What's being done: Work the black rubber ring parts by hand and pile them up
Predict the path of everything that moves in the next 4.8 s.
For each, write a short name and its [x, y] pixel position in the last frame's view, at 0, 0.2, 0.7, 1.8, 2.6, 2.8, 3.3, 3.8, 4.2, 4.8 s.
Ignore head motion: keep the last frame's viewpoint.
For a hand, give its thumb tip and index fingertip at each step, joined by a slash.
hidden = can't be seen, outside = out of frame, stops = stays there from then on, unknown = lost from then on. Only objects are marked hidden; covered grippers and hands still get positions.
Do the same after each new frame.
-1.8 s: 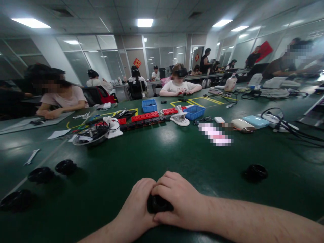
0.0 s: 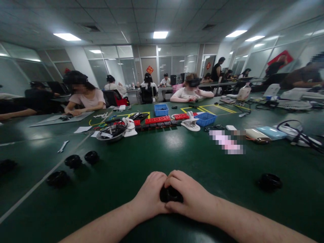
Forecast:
black threaded flanged ring: [165, 196] [165, 194] [164, 197] [166, 197] [163, 198] [165, 203] [168, 199] [165, 202] [167, 202] [164, 199]
black rubber collar ring: [173, 193] [174, 192] [174, 196] [176, 196] [178, 201] [179, 202] [179, 193] [180, 203] [177, 195] [178, 199]
left hand: [176, 208]/[171, 188] [173, 208]/[173, 187] [172, 212]/[180, 191] [177, 217]/[170, 186] [171, 209]/[174, 200] [172, 217]/[179, 192] [178, 212]/[175, 195] [171, 215]/[180, 201] [176, 213]/[173, 189] [170, 214]/[178, 199]
right hand: [169, 208]/[165, 191] [171, 206]/[165, 191] [179, 206]/[164, 200] [176, 204]/[166, 194] [183, 206]/[169, 209] [179, 213]/[165, 203] [173, 206]/[171, 191] [182, 212]/[167, 207] [174, 206]/[165, 191] [179, 207]/[165, 200]

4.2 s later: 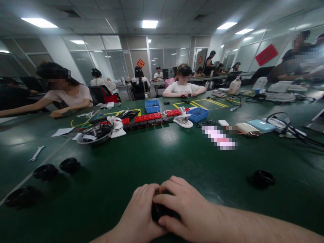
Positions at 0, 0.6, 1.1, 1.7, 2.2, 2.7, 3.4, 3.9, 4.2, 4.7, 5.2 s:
black threaded flanged ring: [156, 214] [152, 212] [155, 205] [153, 215] [156, 209] [151, 214] [155, 215] [155, 215] [160, 201] [152, 186] [152, 184]
black rubber collar ring: [166, 209] [166, 216] [164, 201] [167, 216] [167, 206] [167, 222] [168, 220] [168, 215] [171, 184] [172, 172] [174, 173]
left hand: [166, 226]/[163, 197] [159, 229]/[167, 210] [161, 214]/[161, 200] [162, 240]/[168, 204] [163, 219]/[164, 202] [160, 233]/[169, 214] [166, 235]/[168, 207] [165, 236]/[169, 205] [164, 215]/[163, 195] [157, 192]/[153, 184] [156, 189]/[152, 167]
right hand: [162, 224]/[152, 205] [167, 226]/[150, 219] [162, 215]/[154, 196] [168, 232]/[155, 215] [164, 225]/[156, 200] [176, 232]/[158, 233] [170, 236]/[154, 223] [168, 234]/[152, 213] [167, 197]/[162, 178] [169, 179]/[172, 168] [172, 179]/[172, 167]

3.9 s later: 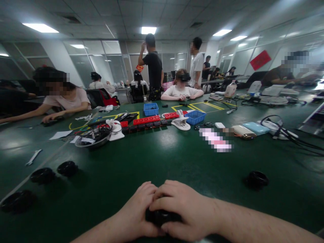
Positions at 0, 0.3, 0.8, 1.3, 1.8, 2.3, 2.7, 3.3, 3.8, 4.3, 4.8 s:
black threaded flanged ring: [152, 217] [157, 203] [150, 188] [150, 187] [150, 187] [150, 186] [150, 185] [151, 185] [152, 187] [154, 185] [110, 164]
black rubber collar ring: [165, 215] [168, 185] [169, 174] [171, 175] [169, 181] [171, 181] [170, 180] [171, 179] [172, 181] stops
left hand: [162, 238]/[166, 207] [161, 216]/[160, 197] [155, 193]/[151, 186] [154, 191]/[150, 169] [153, 193]/[151, 166] [153, 192]/[154, 170] [154, 191]/[156, 175] [149, 188]/[149, 169] [153, 193]/[155, 180] [154, 190]/[157, 176] [113, 165]/[112, 160]
right hand: [164, 234]/[149, 213] [164, 198]/[159, 179] [166, 181]/[169, 170] [169, 181]/[169, 169] [170, 188]/[162, 170] [166, 193]/[166, 171] [166, 185]/[166, 175] [169, 183]/[167, 173] [168, 185]/[169, 177] [168, 186]/[169, 178] [168, 188]/[168, 178]

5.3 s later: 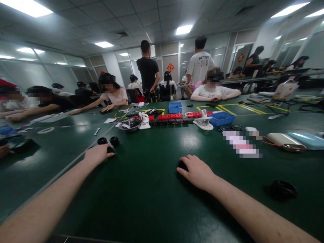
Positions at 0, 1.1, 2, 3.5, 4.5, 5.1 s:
black rubber collar ring: [183, 166] [178, 167] [178, 170] [178, 172] [162, 164] [112, 148]
left hand: [112, 150]/[111, 147] [188, 170]/[179, 162] [183, 170]/[180, 164] [182, 171]/[180, 165] [166, 166]/[163, 159] [118, 150]/[118, 144]
right hand: [178, 167]/[180, 162] [180, 155]/[182, 155] [181, 153]/[182, 151] [179, 155]/[181, 156] [179, 156]/[179, 157] [177, 158]/[177, 160]

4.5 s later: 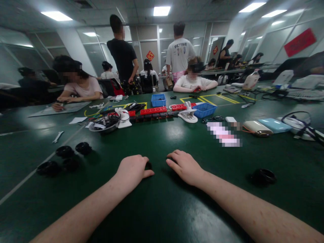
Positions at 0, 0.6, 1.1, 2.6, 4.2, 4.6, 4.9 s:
black rubber collar ring: [147, 166] [75, 161] [58, 155] hidden [70, 158] stops
black rubber ring assembly: [263, 178] [263, 178] [263, 178] [263, 178] hidden [255, 170] [259, 174]
left hand: [152, 172]/[148, 164] [81, 165]/[82, 156] [59, 154]/[48, 153] unknown
right hand: [165, 159]/[166, 158] [164, 162]/[164, 163] [163, 163]/[162, 164] [164, 169]/[163, 165] unknown

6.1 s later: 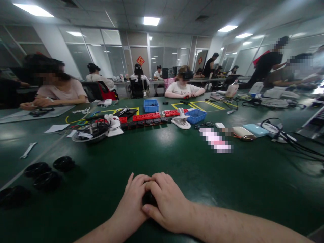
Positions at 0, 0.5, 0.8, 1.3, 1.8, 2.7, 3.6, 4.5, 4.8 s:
black rubber ring assembly: [150, 198] [145, 214] [155, 216] [152, 211] [157, 210] [158, 213] [158, 212] [158, 215] [156, 222]
left hand: [151, 201]/[158, 189] [154, 228]/[170, 198] [162, 226]/[161, 197] [155, 222]/[162, 211] [160, 220]/[159, 205] [167, 226]/[162, 202] [165, 224]/[162, 206] [163, 224]/[162, 207] [163, 234]/[168, 214]
right hand: [143, 210]/[145, 193] [154, 230]/[148, 227] [150, 240]/[146, 209] [163, 226]/[155, 225] [152, 227]/[156, 207] [151, 238]/[157, 209] [151, 236]/[158, 209] [150, 240]/[158, 211] [157, 235]/[156, 227]

